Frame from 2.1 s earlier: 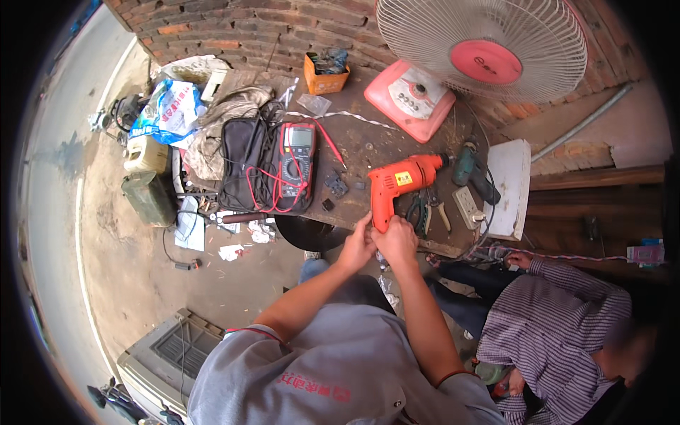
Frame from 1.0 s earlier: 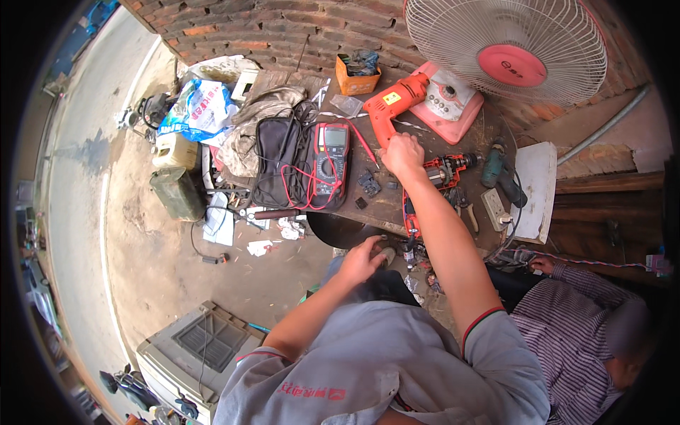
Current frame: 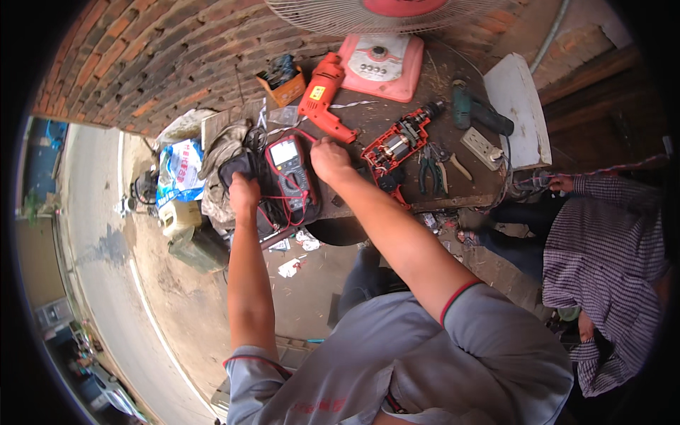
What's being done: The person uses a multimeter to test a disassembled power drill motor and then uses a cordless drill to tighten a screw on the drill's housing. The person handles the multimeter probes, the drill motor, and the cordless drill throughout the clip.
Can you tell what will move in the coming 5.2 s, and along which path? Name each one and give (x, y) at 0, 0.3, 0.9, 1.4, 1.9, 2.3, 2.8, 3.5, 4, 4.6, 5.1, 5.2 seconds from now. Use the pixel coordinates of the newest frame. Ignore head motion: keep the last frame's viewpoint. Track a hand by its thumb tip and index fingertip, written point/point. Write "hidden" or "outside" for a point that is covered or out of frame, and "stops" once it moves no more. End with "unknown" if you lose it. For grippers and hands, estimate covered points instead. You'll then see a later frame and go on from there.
red multimeter probe: (312, 139) (312, 132) (403, 265) (424, 240) (436, 241) (441, 244) (437, 243) (440, 246) (437, 248) (435, 249) (439, 210) (423, 216)
black multimeter probe: hidden (210, 183) (335, 275) (394, 238) (417, 239) (423, 242) (418, 243) (422, 246) (418, 250) (430, 243) (429, 205) (410, 216)
left hand: (254, 179)/(244, 177) (214, 187)/(215, 185) (328, 274)/(333, 262) (375, 262)/(384, 259) (293, 187)/(295, 171) (302, 183)/(288, 178) (299, 184)/(292, 177) (378, 237)/(376, 227) (409, 260)/(410, 249) (389, 193)/(398, 170) stops
right hand: (321, 153)/(322, 147) (312, 151)/(316, 141) (387, 264)/(384, 273) (420, 223)/(406, 227) (443, 215)/(429, 223) (449, 218)/(435, 226) (445, 219)/(432, 226) (438, 227)/(427, 235) (425, 254)/(425, 246) (440, 233)/(434, 235) (444, 187)/(430, 196) (418, 192)/(409, 194)

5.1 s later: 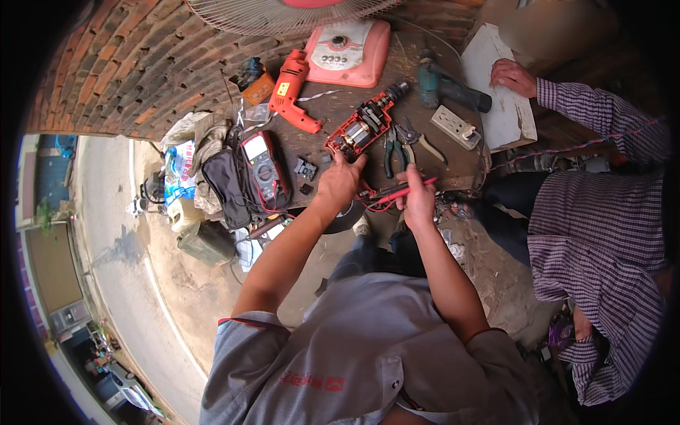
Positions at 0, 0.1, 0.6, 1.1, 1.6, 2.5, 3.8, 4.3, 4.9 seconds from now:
red multimeter probe: (402, 192) (388, 199) (380, 193) (377, 190) (379, 189) (382, 188) (376, 186) (378, 180) (385, 179)
black multimeter probe: (395, 188) (379, 201) hidden hidden hidden (384, 175) (378, 175) (378, 169) (383, 170)
wired black drill trigger switch: hidden hidden hidden (352, 171) (341, 176) (340, 178) (342, 179) (344, 175) (350, 175)
left hand: (355, 180)/(362, 157) (355, 182)/(362, 157) (362, 184)/(366, 161) (359, 179)/(353, 163) (339, 179)/(328, 167) (333, 185)/(335, 169) (336, 183)/(337, 170) (332, 169)/(342, 175) (340, 168)/(347, 173)
right hand: (409, 168)/(397, 179) (384, 176)/(378, 178) (368, 188)/(365, 180) (369, 190)/(367, 179) (369, 187)/(368, 180) (376, 173)/(376, 171) (372, 172)/(370, 169) (380, 164)/(375, 164) (382, 165)/(377, 165)

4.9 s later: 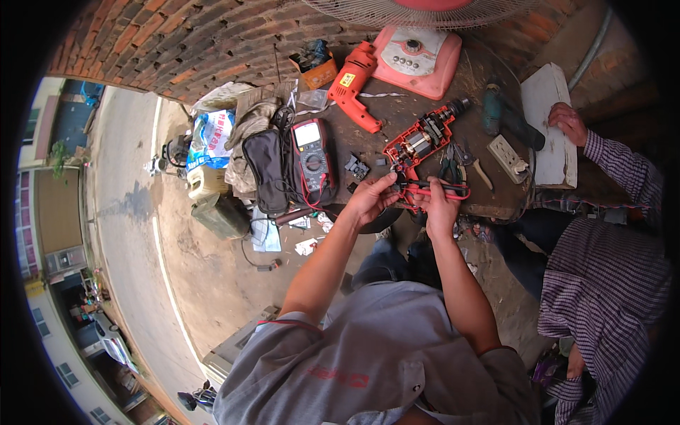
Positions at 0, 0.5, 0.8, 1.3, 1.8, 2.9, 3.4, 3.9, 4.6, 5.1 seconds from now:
red multimeter probe: (433, 193) (433, 194) (432, 194) (432, 192) (433, 191) (434, 193) (437, 191) (446, 198) (420, 208) (418, 200)
black multimeter probe: (433, 185) (433, 187) (432, 186) (432, 184) (433, 184) (433, 185) (438, 185) (445, 188) (427, 197) (426, 188)
grey-black switch module with exposed contacts: (357, 167) (357, 167) (357, 167) (357, 167) (357, 167) (357, 167) (357, 167) (366, 173) (381, 183) (383, 184)
left hand: (392, 173)/(396, 179) (395, 175)/(399, 182) (394, 176)/(399, 181) (393, 173)/(397, 181) (395, 173)/(398, 180) (395, 173)/(400, 178) (375, 180)/(369, 177) (372, 169)/(355, 156) (367, 172)/(372, 175) (370, 173)/(373, 177)
right hand: (434, 179)/(428, 178) (436, 181)/(430, 179) (436, 180)/(429, 179) (435, 179)/(429, 178) (435, 179)/(429, 178) (435, 180)/(430, 179) (437, 178)/(432, 177) (446, 184)/(440, 181) (421, 193)/(416, 184) (415, 184)/(410, 178)

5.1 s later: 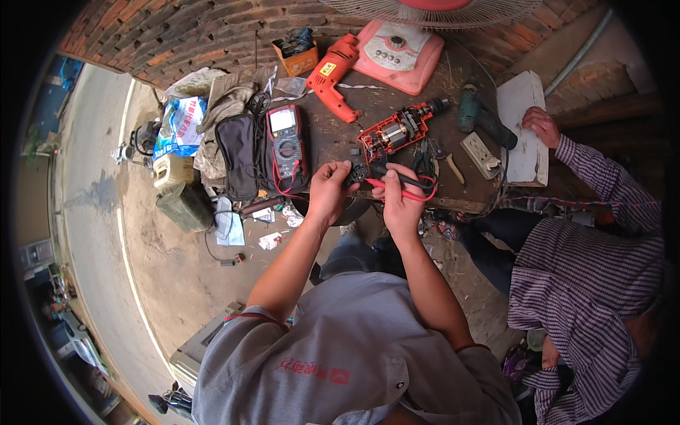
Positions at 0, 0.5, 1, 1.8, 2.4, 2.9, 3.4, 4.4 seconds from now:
red multimeter probe: (393, 189) (426, 200) (432, 211) (433, 214) (431, 215) (430, 219) (436, 248) (447, 255)
black multimeter probe: (402, 177) (428, 188) (434, 198) (438, 202) (436, 202) (437, 207) (446, 238) (449, 239)
grey-black switch module with exposed contacts: (358, 172) (342, 146) (362, 182) (379, 201) (376, 207) (387, 193) (450, 171) (435, 158)
left hand: (345, 161)/(347, 166) (337, 147)/(335, 138) (332, 148)/(364, 156) (327, 153)/(398, 185) (328, 162)/(391, 190) (347, 147)/(401, 173) (426, 122)/(463, 158) (401, 114)/(445, 141)
right hand: (391, 173)/(387, 167) (431, 184)/(423, 178) (438, 195)/(428, 189) (436, 195)/(426, 190) (434, 196)/(423, 190) (433, 203)/(424, 197) (441, 233)/(433, 230) (443, 234)/(452, 203)

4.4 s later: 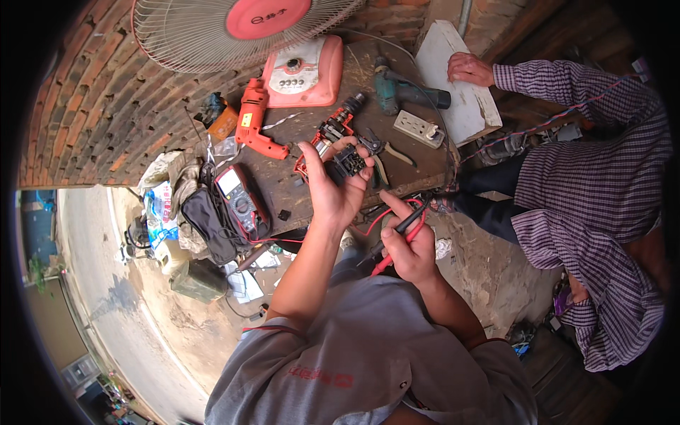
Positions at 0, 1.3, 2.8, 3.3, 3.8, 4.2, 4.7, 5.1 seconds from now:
red multimeter probe: (398, 249) (365, 239) (357, 243) (392, 244) (392, 226) (393, 196) (366, 199) (363, 193)
black multimeter probe: (394, 233) (356, 225) (348, 227) (383, 232) (386, 210) (396, 189) (358, 196) (365, 185)
grey-black switch module with exposed contacts: (346, 164) (328, 177) (320, 181) (285, 194) (264, 174) (258, 170) stops
left hand: (297, 142)/(351, 143) (289, 156)/(331, 157) (285, 163)/(324, 160) (258, 180)/(287, 179) (275, 167)/(266, 175) (344, 183)/(312, 167) (306, 190)/(308, 184) (309, 198)/(310, 188)
right hand: (384, 232)/(384, 197) (348, 229)/(349, 182) (338, 230)/(339, 184) (382, 218)/(372, 195) (407, 191)/(394, 195) (398, 184)/(393, 180) (349, 189)/(351, 187) (352, 181)/(350, 178)

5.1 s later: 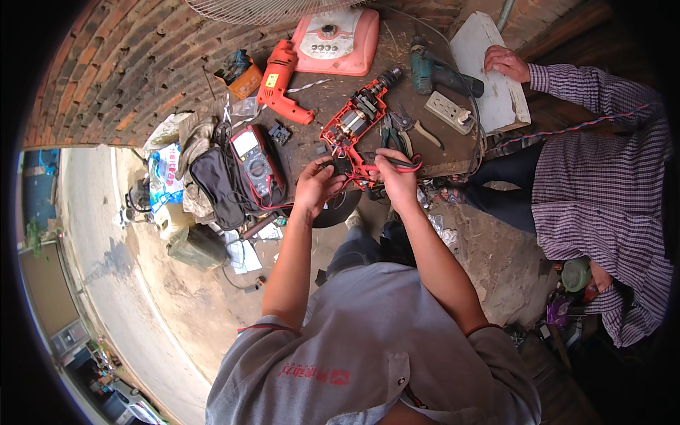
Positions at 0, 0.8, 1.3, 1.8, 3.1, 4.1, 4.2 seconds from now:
red multimeter probe: (388, 169) (378, 169) (377, 168) (377, 163) (390, 166) (445, 228) (446, 230)
left hand: (330, 168)/(331, 159) (330, 167)/(335, 171) (327, 164)/(334, 167) (328, 159)/(335, 163) (329, 154)/(335, 168) (420, 160)/(415, 159) (436, 125)/(431, 123)
right hand: (379, 155)/(376, 152) (370, 155)/(366, 156) (369, 154)/(365, 153) (372, 150)/(366, 151) (390, 153)/(385, 152) (433, 220)/(431, 227) (433, 223)/(432, 228)

